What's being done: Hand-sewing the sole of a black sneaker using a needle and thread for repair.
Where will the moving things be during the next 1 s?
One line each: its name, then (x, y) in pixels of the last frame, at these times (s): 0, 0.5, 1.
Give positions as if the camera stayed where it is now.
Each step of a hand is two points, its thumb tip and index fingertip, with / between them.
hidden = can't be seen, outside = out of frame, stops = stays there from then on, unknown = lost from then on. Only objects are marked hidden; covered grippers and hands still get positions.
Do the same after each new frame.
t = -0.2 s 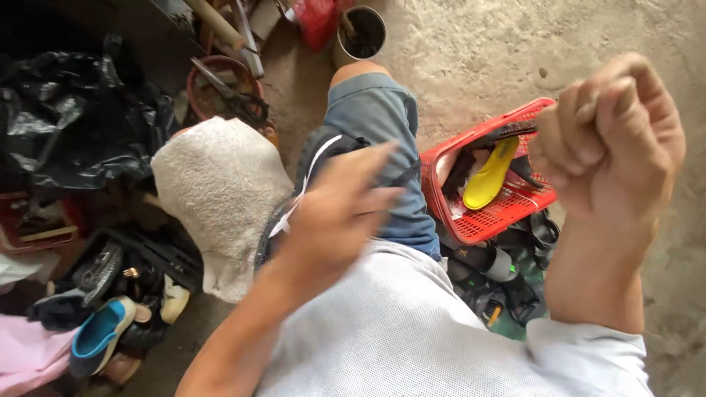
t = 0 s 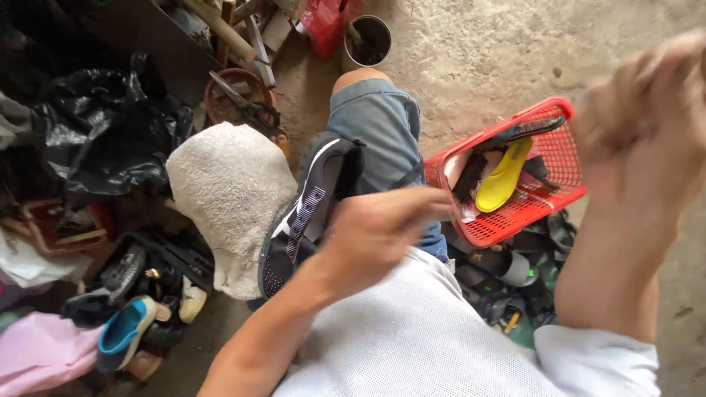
left hand: (444, 217)/(456, 207) (239, 181)/(249, 177) (323, 230)/(326, 222)
right hand: (684, 53)/(646, 86) (564, 140)/(536, 135) (532, 163)/(522, 153)

